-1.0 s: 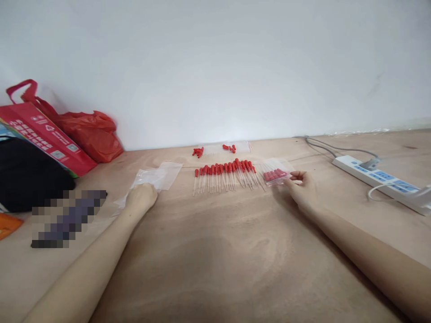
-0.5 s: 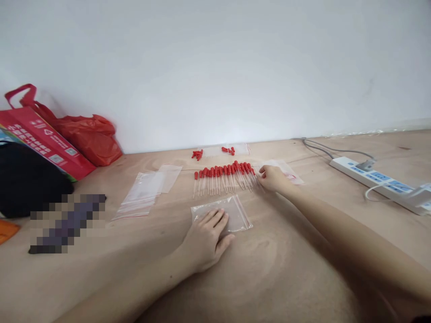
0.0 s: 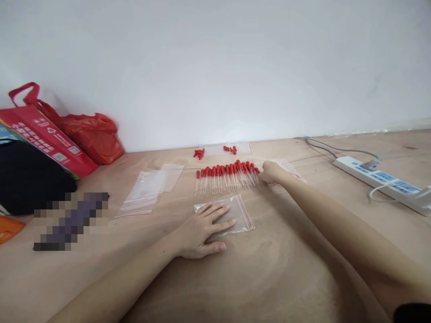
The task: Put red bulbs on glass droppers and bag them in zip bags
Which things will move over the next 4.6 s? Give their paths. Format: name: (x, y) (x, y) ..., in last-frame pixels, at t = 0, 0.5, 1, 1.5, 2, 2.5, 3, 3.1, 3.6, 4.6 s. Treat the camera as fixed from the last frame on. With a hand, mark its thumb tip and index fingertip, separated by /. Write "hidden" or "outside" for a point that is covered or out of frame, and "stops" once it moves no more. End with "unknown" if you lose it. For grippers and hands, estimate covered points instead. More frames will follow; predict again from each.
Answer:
clear zip bag: (224, 217) (231, 220) (232, 219) (232, 218) (233, 219) (232, 216) (231, 212) (233, 212) (231, 214) (248, 212)
glass dropper with red bulb: (261, 178) (272, 192) (267, 193) (268, 195) (258, 201) (244, 214) (250, 206) (250, 206) (242, 213) (254, 211)
left hand: (225, 250)/(237, 223) (233, 254)/(246, 231) unknown
right hand: (260, 177)/(260, 174) (270, 183)/(272, 168) (266, 186)/(272, 176) (270, 187)/(274, 182) (263, 195)/(263, 191) (254, 211)/(248, 209) (262, 206)/(262, 202) (261, 206)/(262, 203) (252, 216)/(253, 213) (269, 212)/(268, 210)

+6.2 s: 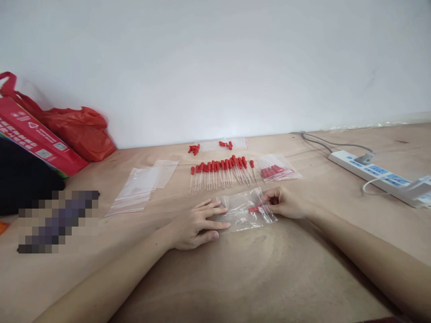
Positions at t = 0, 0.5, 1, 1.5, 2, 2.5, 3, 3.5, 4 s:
glass dropper with red bulb: (254, 172) (254, 171) (271, 169) (280, 178) (276, 183) (247, 202) (239, 206) stops
glass dropper with red bulb: hidden hidden hidden (247, 169) (247, 169) (247, 169) (247, 169) (247, 169) (264, 172)
right hand: (260, 210)/(261, 212) (253, 164)/(255, 164) (274, 152)/(277, 146) (285, 167)/(289, 164) (283, 170)/(289, 170) (261, 197)/(265, 194) (259, 187)/(259, 190) (243, 165)/(245, 161) (264, 165)/(267, 151)

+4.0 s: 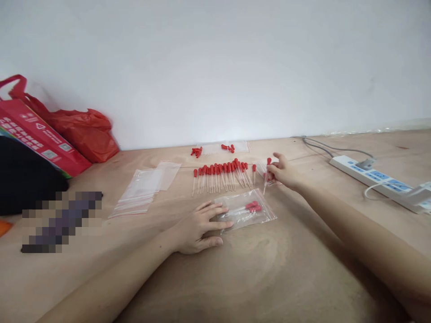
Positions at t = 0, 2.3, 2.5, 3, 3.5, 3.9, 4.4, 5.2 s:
glass dropper with red bulb: (267, 175) (240, 204) stops
glass dropper with red bulb: (255, 175) (257, 169) (273, 175) (279, 181) (274, 185) (276, 187) (275, 188) (272, 188)
right hand: (266, 169)/(270, 155) (250, 161)/(253, 161) (270, 163)/(269, 165) (283, 174)/(288, 168) (280, 177)/(283, 173) (280, 179)/(284, 175) (280, 179)/(285, 175) (275, 182)/(284, 180)

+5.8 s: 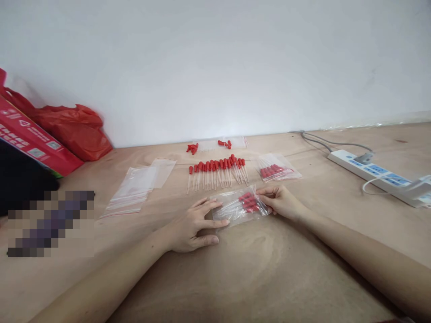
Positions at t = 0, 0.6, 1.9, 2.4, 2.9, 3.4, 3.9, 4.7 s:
clear zip bag: (241, 206) (241, 205) (239, 206) (239, 207) (241, 206) (240, 206) (242, 205) (261, 172)
glass dropper with red bulb: (245, 170) (245, 170) (277, 176) (264, 181) (255, 189) (241, 199) (236, 199) hidden
right hand: (253, 197)/(251, 202) (253, 196)/(256, 205) (284, 162)/(285, 162) (273, 171)/(274, 172) (268, 176)/(273, 176) (251, 193)/(255, 191) (254, 191)/(252, 191) (277, 167)/(282, 173)

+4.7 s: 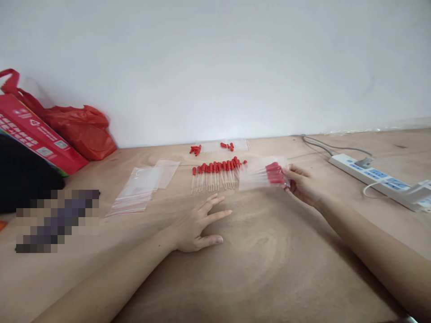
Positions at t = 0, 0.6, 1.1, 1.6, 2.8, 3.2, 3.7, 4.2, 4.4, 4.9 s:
clear zip bag: (166, 173) (166, 173) (163, 174) (161, 172) (241, 221) (242, 218) (240, 218) stops
glass dropper with red bulb: hidden (246, 172) (246, 172) hidden (272, 189) (268, 191) (247, 213) (241, 220) stops
left hand: (221, 240)/(232, 214) (189, 188)/(187, 183) (166, 184)/(164, 188) (158, 182)/(159, 178) (221, 239)/(232, 217) (226, 236)/(232, 214) (225, 242)/(231, 212) (223, 241)/(231, 218) (219, 235)/(230, 225) (219, 233)/(230, 222)
right hand: (280, 169)/(285, 175) (271, 177)/(274, 183) (248, 170)/(247, 171) unknown

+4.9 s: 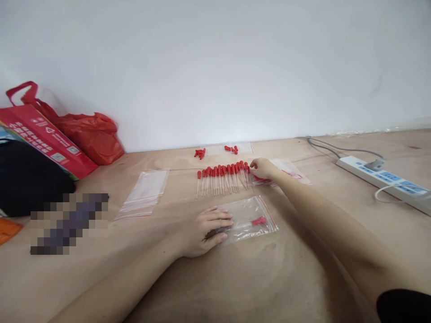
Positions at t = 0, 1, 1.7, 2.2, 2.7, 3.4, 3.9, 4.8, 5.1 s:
glass dropper with red bulb: (251, 174) (271, 175) (261, 205) (247, 218) (244, 219) stops
glass dropper with red bulb: hidden (254, 177) (254, 177) (254, 177) (254, 177) (253, 176) (281, 187) (246, 213) (243, 215)
left hand: (225, 237)/(236, 226) (227, 237)/(236, 225) (227, 237)/(236, 218) stops
right hand: (253, 172)/(250, 168) (272, 162)/(268, 157) (270, 199)/(277, 194) (260, 211)/(263, 212) (261, 175)/(259, 177) (250, 169)/(250, 168) (294, 172)/(296, 174) (257, 208)/(258, 214) (262, 183)/(262, 188)

